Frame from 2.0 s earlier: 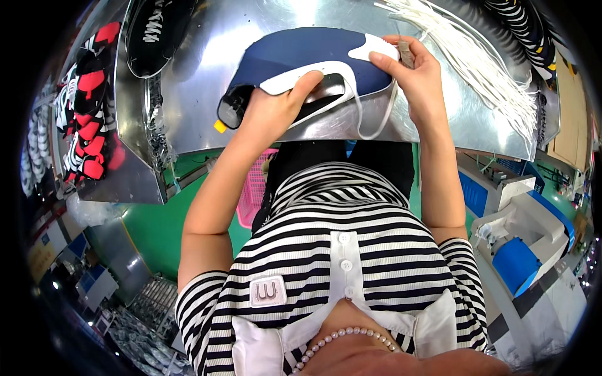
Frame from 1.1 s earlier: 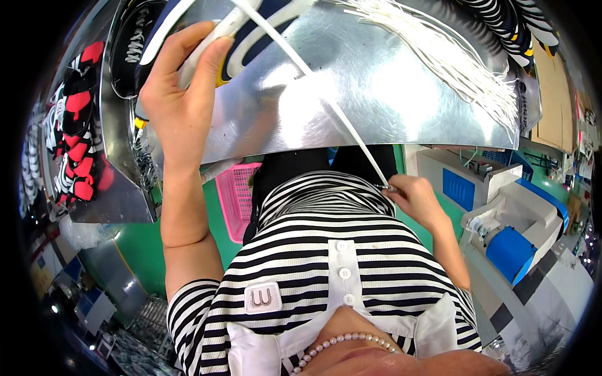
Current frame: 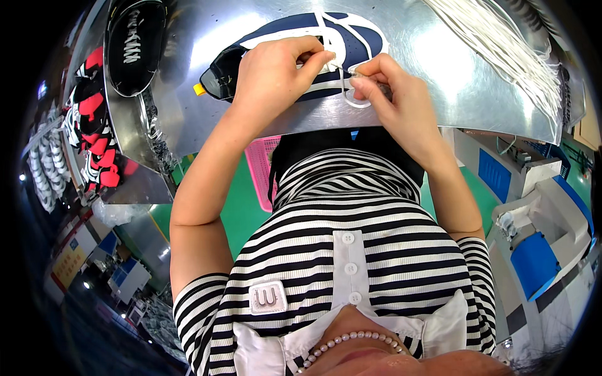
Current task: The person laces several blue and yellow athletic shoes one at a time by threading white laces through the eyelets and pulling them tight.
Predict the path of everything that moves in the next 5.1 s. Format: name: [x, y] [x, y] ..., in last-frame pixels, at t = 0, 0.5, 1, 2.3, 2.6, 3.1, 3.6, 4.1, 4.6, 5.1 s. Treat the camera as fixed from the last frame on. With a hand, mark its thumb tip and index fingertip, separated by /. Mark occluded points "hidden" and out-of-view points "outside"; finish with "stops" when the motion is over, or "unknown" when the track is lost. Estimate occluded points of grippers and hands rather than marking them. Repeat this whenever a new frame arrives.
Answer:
navy, white and yellow shoe upper: [306, 52] [307, 56] [290, 70] [300, 69] [242, 65] [242, 65] [250, 75] [260, 79] [260, 77] [269, 75]
white shoelace: [342, 75] [335, 52] [363, 91] [253, 47] [260, 80] [282, 71] [302, 91] [306, 100] [310, 94] [326, 89]
small awl with gray handle: [378, 85] [417, 71] [457, 60] [438, 64] [414, 60] [321, 39] [318, 57] [334, 77] [326, 66] [324, 35]
left hand: [330, 58]/[317, 56] [326, 74]/[328, 56] [309, 97]/[321, 83] [149, 83]/[145, 81] [232, 86]/[231, 73] [261, 47]/[253, 36] [284, 59]/[291, 73] [290, 73]/[291, 71] [295, 75]/[297, 69] [312, 79]/[309, 66]
right hand: [353, 79]/[362, 78] [350, 73]/[360, 65] [407, 64]/[417, 53] [396, 52]/[409, 39] [398, 52]/[409, 47] [293, 49]/[289, 50] [292, 69]/[304, 36] [313, 73]/[320, 69] [311, 69]/[321, 59] [323, 38]/[322, 29]

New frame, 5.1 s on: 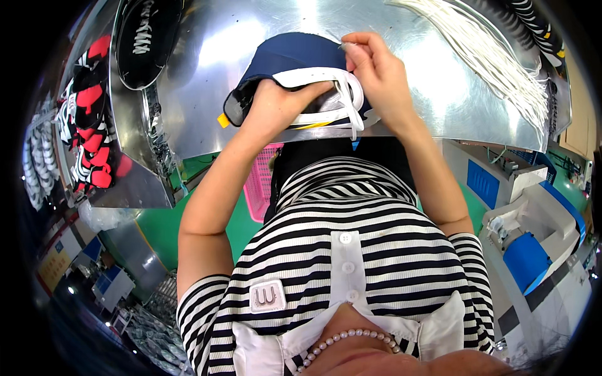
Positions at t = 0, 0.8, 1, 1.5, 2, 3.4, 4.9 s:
navy, white and yellow shoe upper: [301, 80] [306, 91] [312, 89] [311, 88] [317, 88] [304, 109] [323, 89]
white shoelace: [348, 99] [346, 97] [340, 94] [341, 93] [335, 91] [339, 113] [349, 91]
small awl with gray handle: [348, 48] [366, 49] [354, 110] [350, 118] hidden [362, 79] [406, 99]
left hand: [335, 88]/[329, 76] [322, 108]/[311, 102] [324, 109]/[307, 96] [326, 114]/[312, 104] [333, 123]/[325, 109] [332, 122]/[303, 83] [328, 110]/[302, 70]
right hand: [348, 50]/[345, 42] [363, 54]/[362, 39] [353, 110]/[356, 92] [351, 120]/[357, 105] [339, 113]/[349, 100] [334, 87]/[333, 83] [376, 95]/[385, 95]

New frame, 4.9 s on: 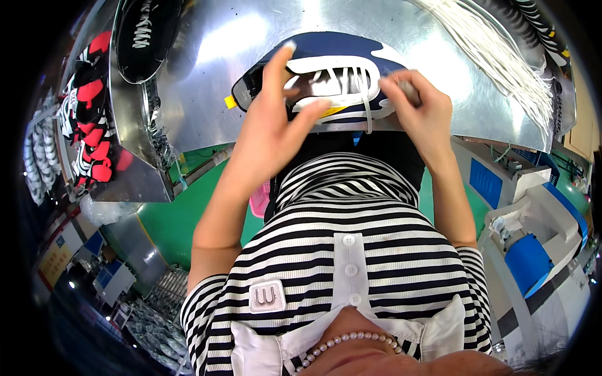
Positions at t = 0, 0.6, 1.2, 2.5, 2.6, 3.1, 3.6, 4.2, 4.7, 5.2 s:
navy, white and yellow shoe upper: [320, 79] [325, 47] [330, 62] [329, 67] [327, 66] [318, 75] [325, 76] [315, 79] stops
white shoelace: [348, 83] [352, 47] [371, 64] [366, 56] [366, 59] [345, 98] [359, 82] [340, 80] [344, 86] [342, 91]
small awl with gray handle: [408, 92] [415, 115] [407, 78] hidden hidden [358, 78] [362, 65] [367, 49] [364, 63] [354, 76]
left hand: [327, 102]/[300, 61] [338, 79]/[338, 66] [341, 81]/[341, 63] [353, 95]/[347, 80] [351, 96]/[346, 84] [331, 102]/[335, 96] [340, 107]/[341, 98] [327, 65]/[305, 42] [332, 73]/[317, 54] [330, 82]/[324, 62]
right hand: [377, 87]/[386, 88] [378, 114]/[378, 105] [380, 80]/[378, 74] [359, 84]/[370, 81] [364, 92]/[375, 84] [360, 89]/[357, 76] [417, 30]/[412, 15] [344, 62]/[343, 55] [357, 69]/[360, 62] [354, 78]/[361, 71]

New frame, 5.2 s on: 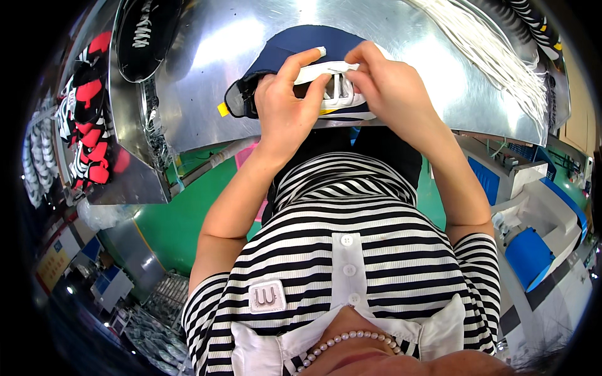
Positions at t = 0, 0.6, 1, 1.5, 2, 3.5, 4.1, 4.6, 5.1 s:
navy, white and yellow shoe upper: [309, 75] [316, 75] [322, 74] [317, 79] [323, 70] [323, 78] [324, 80] [326, 92] [328, 97]
white shoelace: [339, 86] [344, 83] [347, 83] [334, 80] [343, 76] [348, 74] [350, 79] [349, 92] [352, 97]
small awl with gray handle: [350, 71] [375, 64] [378, 65] [369, 81] [391, 117] [369, 112] [397, 103] [385, 76] [391, 83]
left hand: [327, 78]/[320, 59] [322, 74]/[315, 47] [327, 86]/[324, 48] [332, 66]/[328, 42] [320, 100]/[309, 68] [336, 100]/[327, 82] [336, 108]/[337, 89] [333, 90]/[311, 96] [333, 72]/[324, 72]
right hand: [350, 74]/[357, 67] [357, 68]/[356, 58] [360, 64]/[361, 51] [345, 101]/[336, 89] [361, 114]/[358, 105] [359, 111]/[367, 111] [386, 98]/[388, 94] [371, 74]/[376, 69] [381, 87]/[385, 81]

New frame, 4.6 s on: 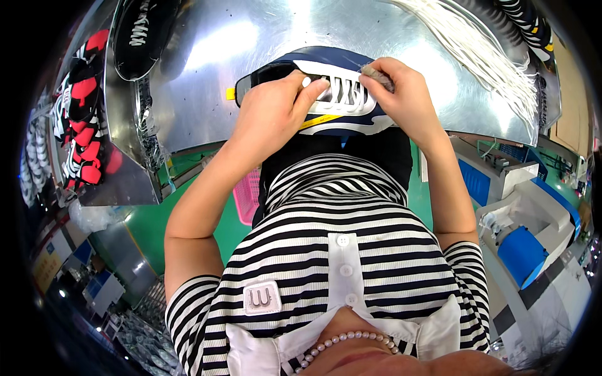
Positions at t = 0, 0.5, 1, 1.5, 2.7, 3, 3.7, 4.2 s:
navy, white and yellow shoe upper: [320, 90] [323, 94] [284, 89] [134, 36] [152, 17] stops
white shoelace: [342, 91] [347, 94] [306, 82] [129, 36] [147, 14] stops
small awl with gray handle: [377, 77] [384, 85] [366, 69] [394, 46] hidden hidden [382, 53] [404, 68]
navy, white and yellow shoe upper: hidden hidden hidden outside [308, 17] [316, 55] [328, 46] [347, 35]
white shoelace: hidden hidden hidden hidden hidden [550, 53] [363, 75] [386, 74]
left hand: [326, 90]/[304, 96] [327, 73]/[318, 72] [253, 110]/[263, 96] [166, 13]/[162, 1] [334, 60]/[353, 19] [385, 83]/[387, 58] [334, 17]/[355, 44] [365, 35]/[372, 39]
right hand: [364, 75]/[368, 70] [373, 89]/[378, 83] [352, 74]/[349, 75] [384, 44]/[386, 44] unknown

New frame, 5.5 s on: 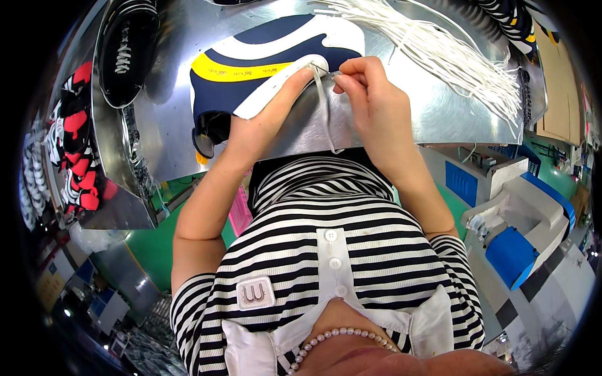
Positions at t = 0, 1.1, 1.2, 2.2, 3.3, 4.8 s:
small awl with gray handle: [344, 74] [370, 73] [367, 72] [380, 176] [360, 105] hidden
navy, white and yellow shoe upper: [273, 75] [272, 91] [270, 91] [212, 56] [285, 85] [266, 76]
white shoelace: [323, 103] [321, 122] [323, 123] [330, 90] [318, 63] [328, 116]
left hand: [307, 78]/[309, 68] [288, 100]/[297, 95] [299, 108]/[298, 91] [247, 50]/[237, 31] [309, 88]/[296, 86] [285, 105]/[288, 88]
right hand: [337, 80]/[345, 74] [344, 82]/[359, 62] [328, 84]/[340, 63] [366, 178]/[375, 175] [337, 94]/[342, 92] [380, 50]/[380, 42]

